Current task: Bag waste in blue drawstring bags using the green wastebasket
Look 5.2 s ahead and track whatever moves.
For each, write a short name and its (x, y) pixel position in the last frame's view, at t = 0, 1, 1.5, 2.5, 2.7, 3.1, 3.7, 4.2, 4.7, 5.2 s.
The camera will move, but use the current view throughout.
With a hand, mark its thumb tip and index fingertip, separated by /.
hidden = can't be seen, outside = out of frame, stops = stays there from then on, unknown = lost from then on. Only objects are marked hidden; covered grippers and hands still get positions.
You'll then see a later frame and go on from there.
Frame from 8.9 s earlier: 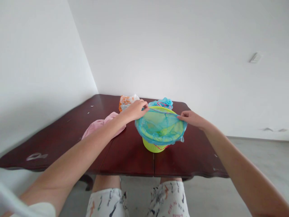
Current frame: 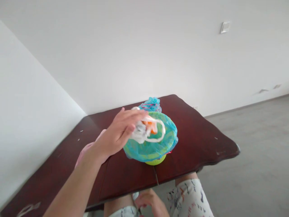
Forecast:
blue drawstring trash bag: (156, 145) (149, 136) (145, 137) (149, 127) (150, 126) (148, 123) (144, 115) (142, 121) (134, 135) (134, 118)
crumpled white and orange plastic bag: (145, 128) (150, 138) (150, 138) hidden hidden hidden hidden hidden hidden hidden
left hand: (141, 130)/(149, 122) (140, 155)/(140, 161) (142, 158)/(146, 161) (127, 123)/(122, 129) (128, 131)/(123, 132) (122, 126)/(126, 127) (110, 103)/(114, 104) (99, 107)/(105, 106) (74, 118)/(77, 113) (5, 62)/(93, 102)
right hand: (142, 212)/(138, 204) (163, 152)/(160, 154) (161, 154)/(156, 156) (172, 111)/(171, 112) (170, 107)/(170, 109) (157, 104)/(161, 104) (156, 91)/(160, 91) (164, 99)/(165, 98) (182, 109)/(183, 110) (220, 31)/(220, 39)

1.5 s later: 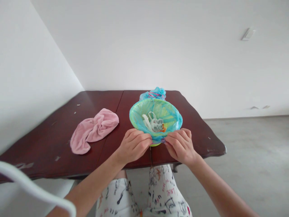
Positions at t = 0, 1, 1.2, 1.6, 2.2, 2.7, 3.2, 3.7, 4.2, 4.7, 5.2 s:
blue drawstring trash bag: (156, 121) (156, 114) (156, 114) (155, 111) (153, 102) (153, 107) (155, 115) (161, 98) (153, 99) (154, 97) (159, 119)
left hand: (148, 140)/(152, 143) (140, 105)/(132, 110) (137, 113)/(131, 114) (132, 107)/(134, 109) (124, 81)/(126, 84) (116, 81)/(122, 82) (114, 79)/(107, 77) outside/(121, 71) (86, 30)/(107, 54) outside/(112, 24) (158, 52)/(160, 58)
right hand: (167, 139)/(163, 141) (180, 104)/(178, 105) (178, 100)/(178, 103) (166, 95)/(169, 96) (169, 81)/(173, 83) (179, 91)/(179, 90) (204, 101)/(203, 103) outside/(287, 33) (235, 56)/(237, 73) (246, 36)/(211, 62) (209, 37)/(199, 78)

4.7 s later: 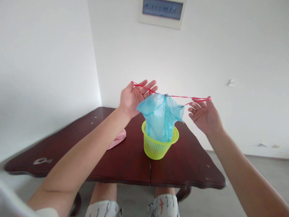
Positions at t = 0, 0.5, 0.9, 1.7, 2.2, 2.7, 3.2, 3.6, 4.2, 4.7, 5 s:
blue drawstring trash bag: (160, 117) (163, 131) (162, 137) (161, 141) (162, 142) (160, 139) (157, 136) (158, 132) (155, 135) (156, 137) (158, 140)
left hand: (136, 75)/(148, 86) (165, 98)/(166, 99) (179, 128)/(171, 100) (171, 111)/(168, 122) (169, 108)/(173, 115) (162, 106)/(167, 114) (164, 103)/(166, 116) (166, 96)/(168, 109) (168, 93)/(170, 109) (165, 90)/(164, 111) (172, 103)/(169, 124)
right hand: (204, 95)/(193, 102) (186, 95)/(185, 110) (168, 104)/(167, 111) (170, 114)/(169, 117) (169, 116)/(170, 124) (174, 124)/(175, 128) (166, 137)/(161, 136) (175, 132)/(174, 127) (163, 128)/(162, 127) (168, 129)/(166, 126) (173, 122)/(164, 122)

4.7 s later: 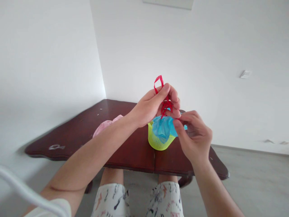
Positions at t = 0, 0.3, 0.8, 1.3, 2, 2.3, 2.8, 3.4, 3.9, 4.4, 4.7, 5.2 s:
blue drawstring trash bag: (164, 128) (166, 131) (172, 134) (173, 143) (171, 133) (171, 132) (168, 135) (166, 139) (167, 134) (170, 118) (186, 101) (181, 113)
left hand: (177, 76)/(173, 101) (185, 91)/(179, 115) (182, 117)/(190, 124) (180, 140)/(188, 140) (153, 132)/(156, 146) (155, 133)/(153, 147) (158, 150)/(161, 162) (166, 158)/(165, 167) (158, 160)/(164, 157) (156, 137)/(153, 122) (153, 139)/(145, 123) (142, 136)/(144, 130)
right hand: (176, 120)/(175, 117) (183, 113)/(172, 114) unknown

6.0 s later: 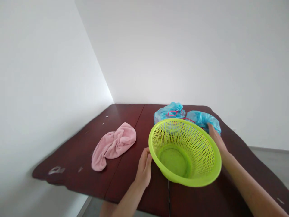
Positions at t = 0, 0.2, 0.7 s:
blue drawstring trash bag: (203, 121) (211, 127) (211, 127)
left hand: (151, 155)/(154, 147) (150, 152)/(153, 148) (135, 144)/(132, 138)
right hand: (200, 130)/(204, 124) (220, 138)/(222, 132) (217, 177)/(216, 172)

